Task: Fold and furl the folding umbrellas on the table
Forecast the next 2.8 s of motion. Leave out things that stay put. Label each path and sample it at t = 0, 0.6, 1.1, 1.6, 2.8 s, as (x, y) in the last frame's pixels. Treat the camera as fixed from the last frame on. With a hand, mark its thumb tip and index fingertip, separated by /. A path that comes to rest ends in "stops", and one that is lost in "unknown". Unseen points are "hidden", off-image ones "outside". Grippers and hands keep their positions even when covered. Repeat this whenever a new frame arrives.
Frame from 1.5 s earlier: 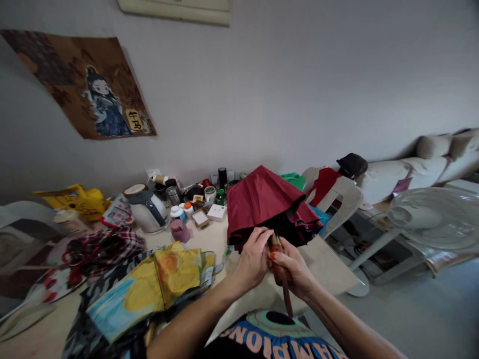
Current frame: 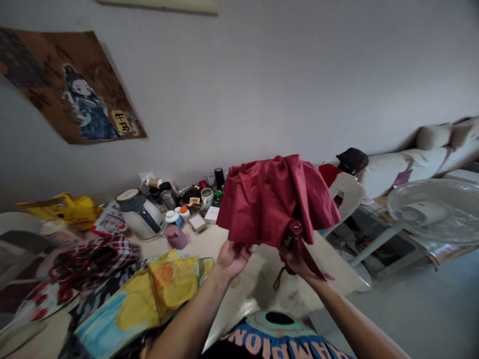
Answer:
maroon folding umbrella: (277, 204) (299, 197) (415, 200) outside outside
left hand: (243, 228)/(247, 233) (253, 251)/(257, 252) (256, 255)/(258, 255) (290, 280)/(291, 280) (317, 300)/(315, 298)

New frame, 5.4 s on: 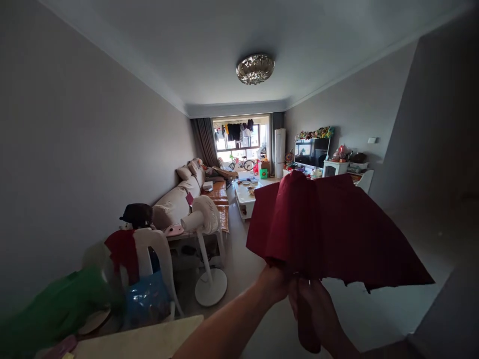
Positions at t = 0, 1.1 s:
right hand: (298, 277)/(297, 298) (297, 267)/(297, 268)

